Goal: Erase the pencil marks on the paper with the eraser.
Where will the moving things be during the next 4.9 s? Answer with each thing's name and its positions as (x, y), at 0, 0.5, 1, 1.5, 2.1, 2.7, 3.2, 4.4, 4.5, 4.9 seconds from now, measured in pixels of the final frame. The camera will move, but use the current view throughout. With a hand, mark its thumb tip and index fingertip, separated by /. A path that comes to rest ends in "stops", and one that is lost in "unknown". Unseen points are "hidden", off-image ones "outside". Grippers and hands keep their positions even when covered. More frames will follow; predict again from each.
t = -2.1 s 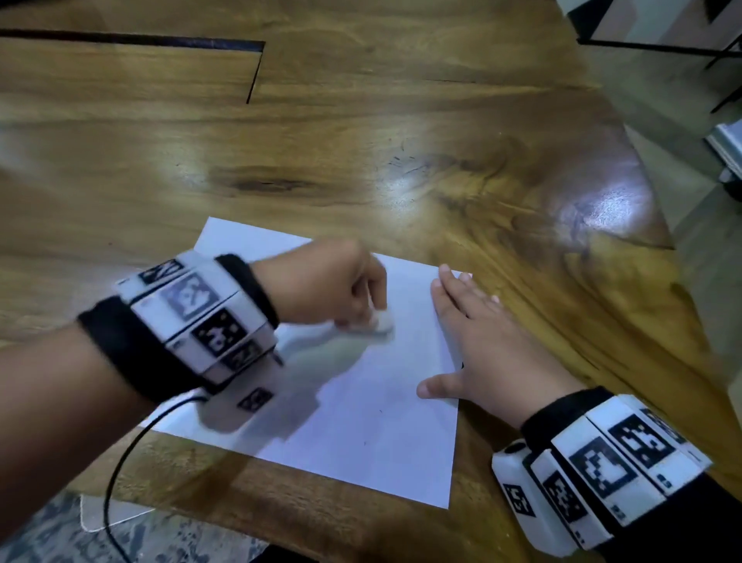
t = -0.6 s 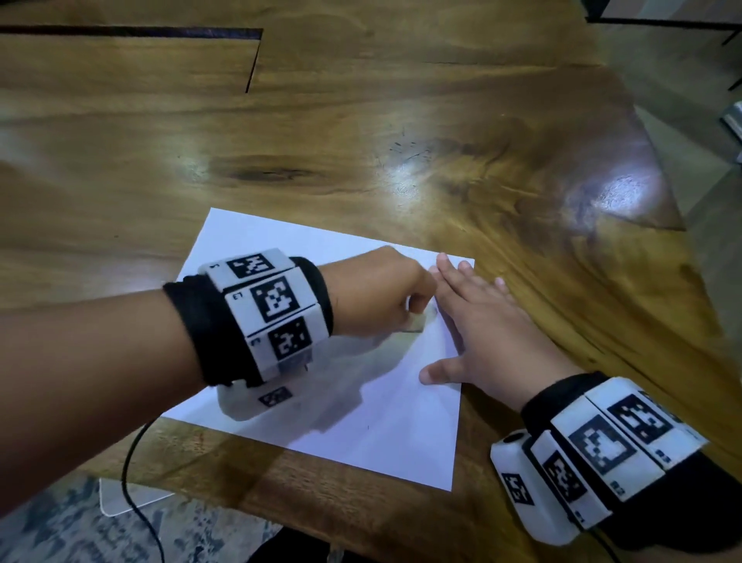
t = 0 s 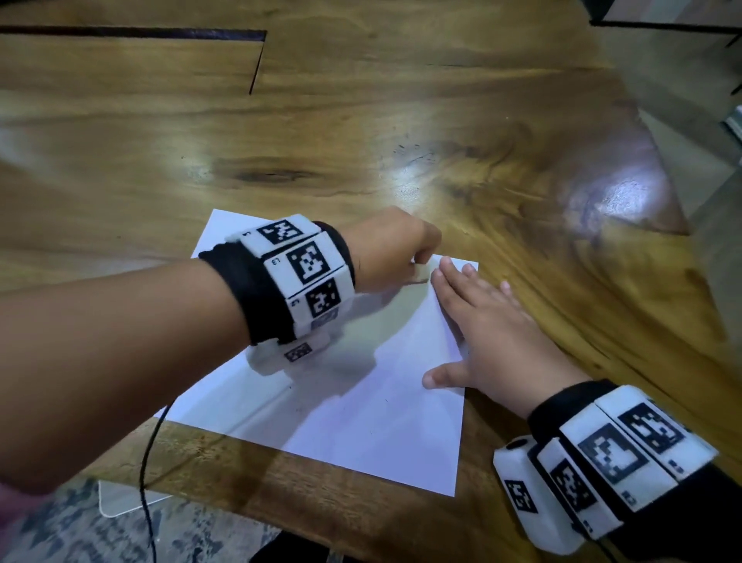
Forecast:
small white eraser: (419, 274) (402, 272) (402, 281) (390, 311) (400, 282) (396, 347) (401, 351) (390, 404) (398, 362) (395, 370)
left hand: (421, 262)/(426, 258) (402, 264)/(412, 253) (407, 284)/(406, 275) (391, 301)/(394, 296) (400, 276)/(401, 274) (398, 345)/(395, 342) (398, 335)/(401, 338) (385, 390)/(382, 395) (399, 347)/(399, 351) (387, 359)/(389, 364)

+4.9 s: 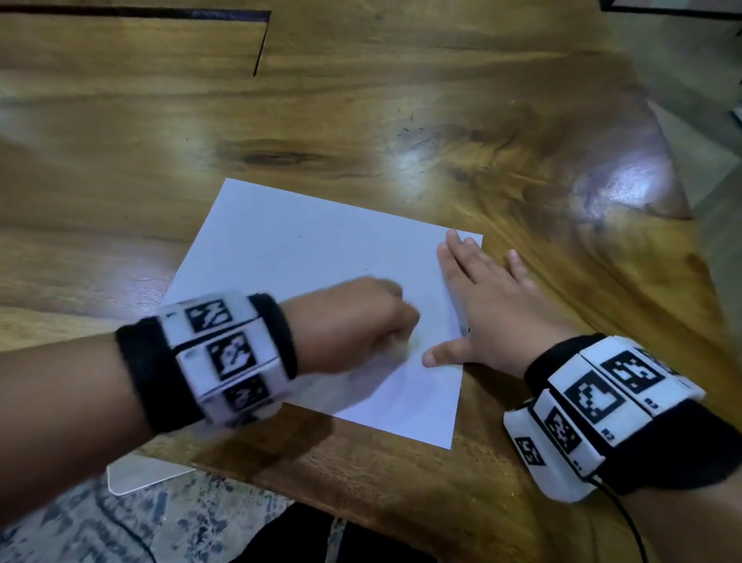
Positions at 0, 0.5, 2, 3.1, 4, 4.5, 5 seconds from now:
small white eraser: (398, 348) hidden (423, 329) hidden (414, 364) (401, 361) (397, 318)
left hand: (390, 337)/(392, 343) (381, 363)/(390, 372) (421, 316)/(417, 318) (404, 371)/(399, 381) (415, 349)/(414, 352) (403, 345)/(402, 351) (399, 310)/(399, 310)
right hand: (413, 359)/(440, 236) (425, 367)/(459, 242) (427, 373)/(467, 243) (428, 371)/(467, 243) (435, 391)/(467, 251) stops

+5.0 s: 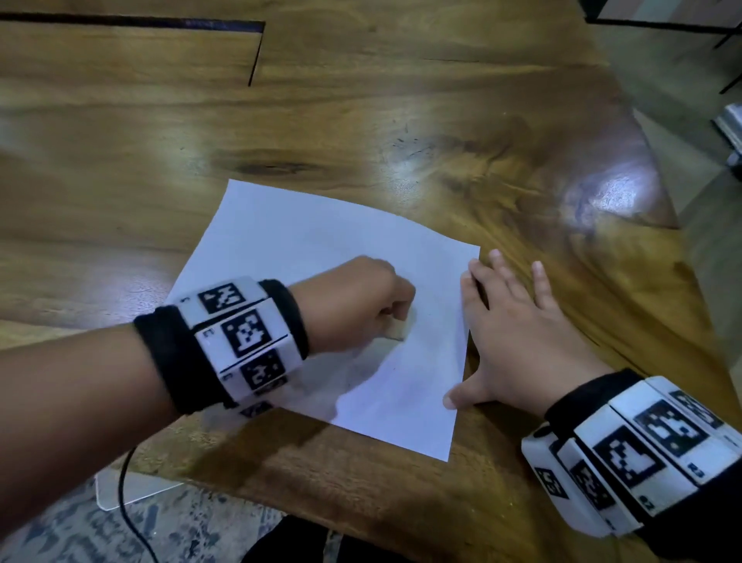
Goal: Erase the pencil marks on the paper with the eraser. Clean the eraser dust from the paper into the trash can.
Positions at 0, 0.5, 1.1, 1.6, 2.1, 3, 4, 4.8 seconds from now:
small white eraser: (395, 329) (389, 332) (414, 273) (382, 281) (351, 195) (345, 194) (345, 194) hidden
white sheet of paper: (336, 360) (336, 360) (336, 360) (336, 360) (336, 360) (333, 359) (41, 540) outside
left hand: (397, 320)/(397, 321) (395, 326)/(391, 321) (406, 263)/(415, 262) (376, 262)/(389, 261) (345, 174)/(359, 153) (212, 430)/(182, 367) outside outside
right hand: (432, 399)/(465, 265) (434, 398)/(465, 264) (433, 399)/(465, 266) (436, 405)/(454, 269) (452, 410)/(463, 268) (443, 353)/(453, 296) (234, 376)/(180, 313) (51, 505)/outside

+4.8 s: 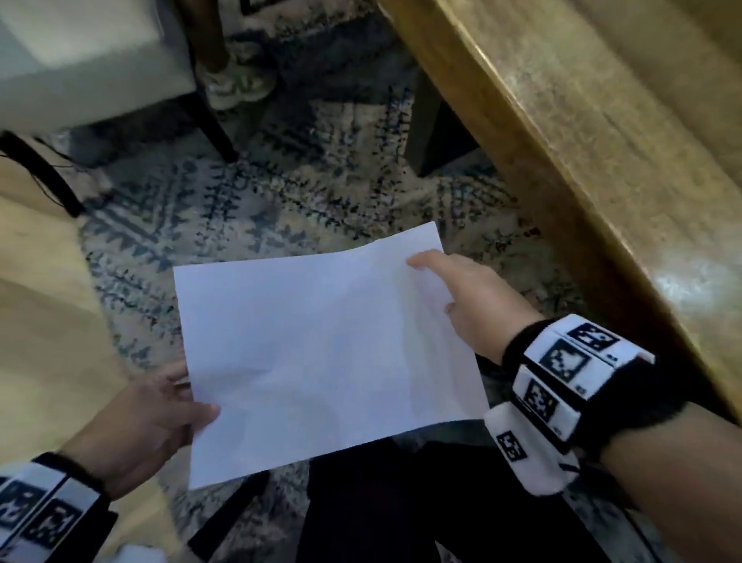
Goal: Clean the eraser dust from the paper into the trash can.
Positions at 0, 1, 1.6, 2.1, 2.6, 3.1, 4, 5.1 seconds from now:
white sheet of paper: (325, 354) (344, 305) (356, 304) (349, 310) (347, 307) (345, 306) (340, 309) (327, 309)
left hand: (236, 414)/(244, 361) (322, 347)/(329, 324) (340, 345)/(350, 324) (329, 349)/(343, 328) (323, 332)/(337, 322) (323, 330)/(337, 321) (309, 334)/(320, 324) (300, 334)/(313, 321)
right hand: (460, 299)/(406, 258) (416, 299)/(397, 278) (380, 330)/(387, 313) (367, 319)/(376, 302) (385, 311)/(392, 300) (365, 324)/(367, 306) (391, 306)/(406, 304) (346, 308)/(350, 281)

